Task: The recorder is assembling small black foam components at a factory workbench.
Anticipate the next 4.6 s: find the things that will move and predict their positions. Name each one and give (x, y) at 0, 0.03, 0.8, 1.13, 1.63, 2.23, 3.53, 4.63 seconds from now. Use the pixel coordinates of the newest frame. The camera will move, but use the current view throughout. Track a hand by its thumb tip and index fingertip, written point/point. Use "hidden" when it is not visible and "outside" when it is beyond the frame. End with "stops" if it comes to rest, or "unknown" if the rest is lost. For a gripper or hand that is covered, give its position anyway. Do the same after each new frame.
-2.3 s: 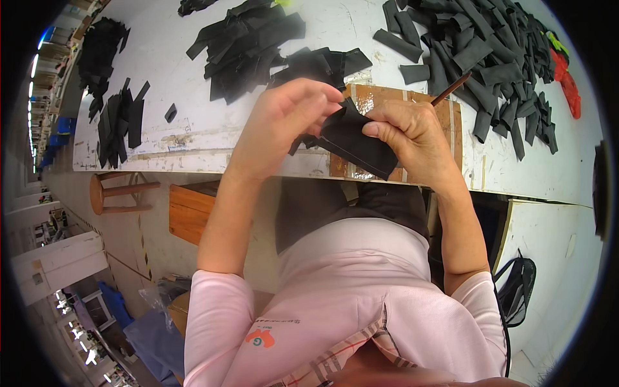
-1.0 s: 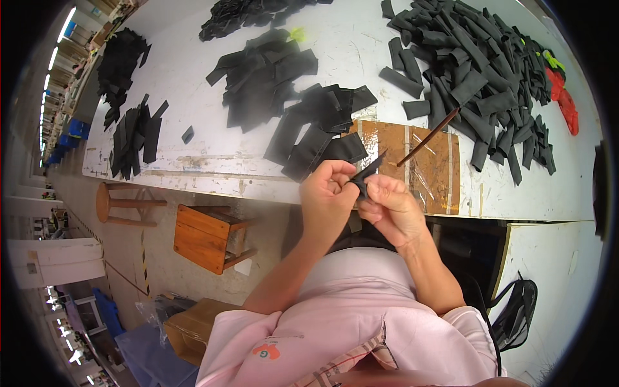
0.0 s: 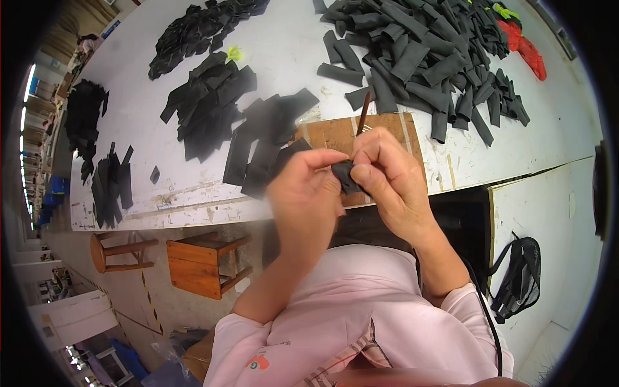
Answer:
black fabric sleeve: (345, 176) (347, 173) (341, 83) (365, 114) (366, 119) (363, 118) (343, 121) hidden
left hand: (336, 169)/(338, 158) (336, 165)/(337, 154) (315, 89)/(318, 79) (343, 114)/(348, 96) (352, 118)/(355, 95) (384, 121)/(380, 108) (312, 107)/(324, 97) (250, 117)/(247, 116)
right hand: (359, 165)/(365, 168) (360, 161)/(368, 164) (355, 80)/(362, 105) (363, 99)/(364, 119) (368, 112)/(368, 119) (363, 140)/(370, 135) (352, 143)/(365, 141) (348, 184)/(350, 191)

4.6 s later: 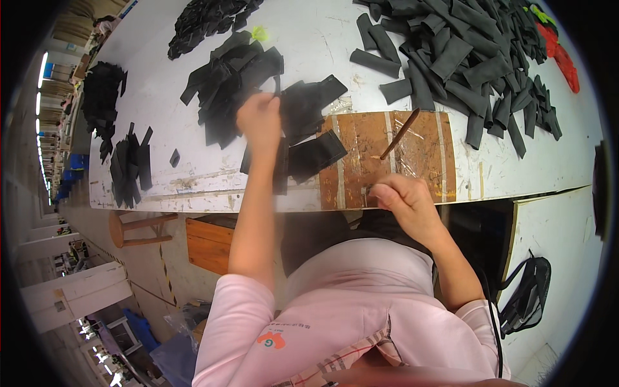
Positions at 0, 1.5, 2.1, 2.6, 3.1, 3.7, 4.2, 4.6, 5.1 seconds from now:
black fabric sleeve: hidden (326, 174) (330, 166) (358, 168) (387, 186) (424, 228) (405, 131) (403, 113) (379, 118)
left hand: (276, 103)/(273, 102) (325, 195)/(324, 189) (330, 193)/(327, 177) (338, 190)/(333, 173) (379, 201)/(379, 189) (406, 221)/(448, 171) (376, 109)/(393, 95) (379, 101)/(388, 89) (355, 124)/(382, 97)
right hand: (378, 188)/(379, 194) (372, 171)/(382, 174) (352, 184)/(351, 179) (364, 181)/(366, 190) (412, 190)/(408, 196) (446, 172)/(437, 183) (429, 111)/(425, 133) (416, 93)/(415, 121) (398, 108)/(399, 128)

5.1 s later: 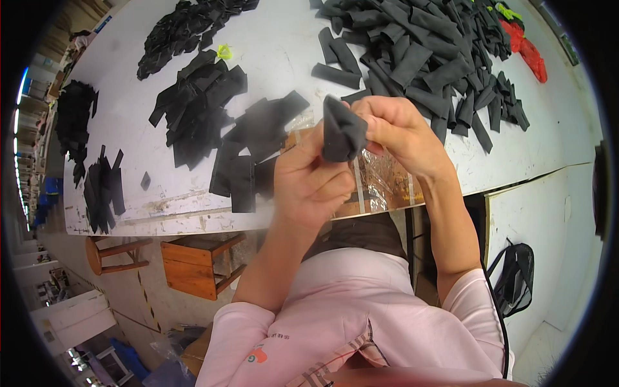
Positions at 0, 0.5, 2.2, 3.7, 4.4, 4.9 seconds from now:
black fabric sleeve: (342, 131) (372, 144) (459, 31) hidden hidden hidden
black fabric sleeve: hidden hidden hidden (318, 188) (321, 169) (341, 224)
left hand: (320, 138)/(345, 110) (357, 135)/(361, 121) (279, 107)/(277, 100) (301, 189)/(305, 183) (321, 206)/(316, 190) (330, 232)/(340, 200)
right hand: (361, 120)/(363, 138) (381, 135)/(376, 129) (447, 45)/(416, 67) (328, 199)/(329, 179) (333, 199)/(333, 197) (346, 198)/(345, 206)

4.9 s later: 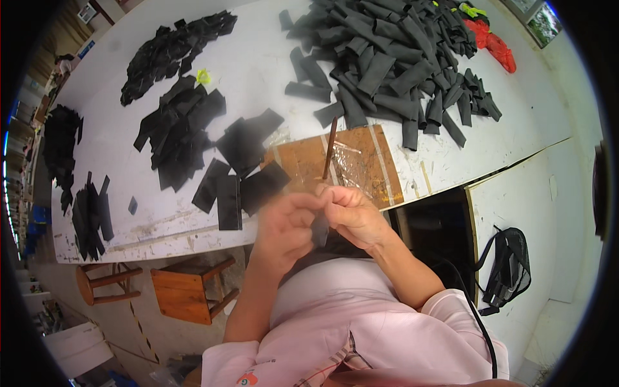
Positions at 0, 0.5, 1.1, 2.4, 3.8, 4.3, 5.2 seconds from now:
black fabric sleeve: (320, 226) (319, 194) (322, 118) (335, 141) (322, 136) (321, 138) hidden
left hand: (310, 235)/(316, 203) (305, 191)/(308, 183) (297, 107)/(314, 88) (325, 142)/(326, 124) (289, 118)/(305, 108) (293, 126)/(304, 122) (231, 127)/(221, 128)
right hand: (322, 201)/(322, 210) (327, 194)/(332, 200) (339, 98)/(344, 125) (331, 134)/(331, 143) (332, 156)/(336, 147) (325, 165)/(340, 163) (311, 191)/(316, 205)

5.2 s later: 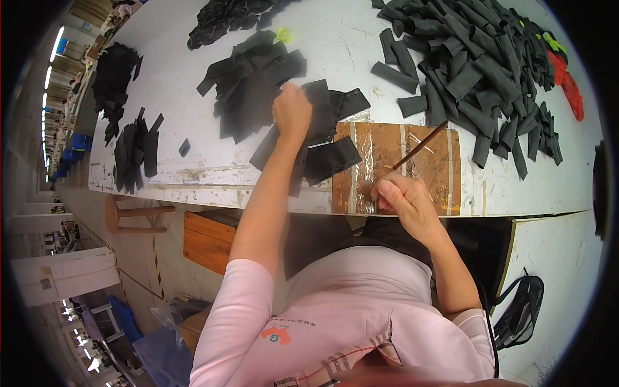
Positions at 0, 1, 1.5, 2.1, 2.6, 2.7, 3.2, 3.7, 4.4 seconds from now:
black fabric sleeve: (314, 108) (382, 202) (380, 214) (377, 188) (370, 203) (375, 210) (384, 180) (383, 215) (438, 161)
left hand: (307, 92)/(296, 91) (357, 191)/(365, 166) (372, 211)/(374, 206) (371, 191)/(365, 175) (364, 194)/(363, 185) (365, 201)/(361, 190) (368, 180)/(368, 171) (374, 214)/(385, 192) (432, 153)/(444, 113)
right hand: (384, 181)/(381, 195) (385, 199)/(390, 197) (388, 214)/(391, 208) (385, 193)/(388, 185) (383, 195)/(385, 206) (386, 192)/(386, 202) (388, 193)/(392, 196) (399, 189)/(393, 199) (465, 130)/(453, 149)

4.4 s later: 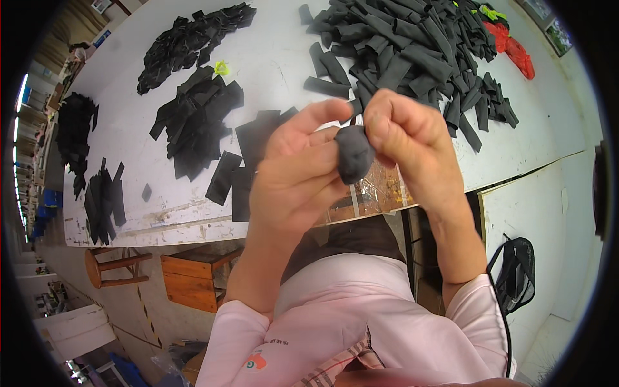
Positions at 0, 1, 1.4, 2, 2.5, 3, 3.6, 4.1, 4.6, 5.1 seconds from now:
black fabric sleeve: (354, 154) (328, 134) (359, 138) (354, 133) (359, 134) (356, 140) (339, 142) hidden hidden hidden
black fabric sleeve: (252, 140) (252, 140) (252, 140) (252, 140) (252, 140) (252, 140) (252, 140) (250, 145) (303, 172) (308, 173)
left hand: (344, 148)/(351, 108) (305, 136)/(313, 119) (346, 143)/(346, 129) (341, 134)/(343, 128) (359, 145)/(355, 136) (350, 133)/(348, 112) (310, 132)/(320, 125) (262, 131)/(249, 130) (295, 168)/(284, 150) (270, 196)/(278, 187)
right hand: (374, 117)/(371, 139) (332, 122)/(344, 142) (361, 120)/(364, 129) (350, 155)/(355, 149) (348, 159)/(350, 160) (345, 163)/(351, 155) (340, 164)/(356, 167) (388, 125)/(379, 142) (290, 186)/(288, 177) (308, 174)/(298, 181)

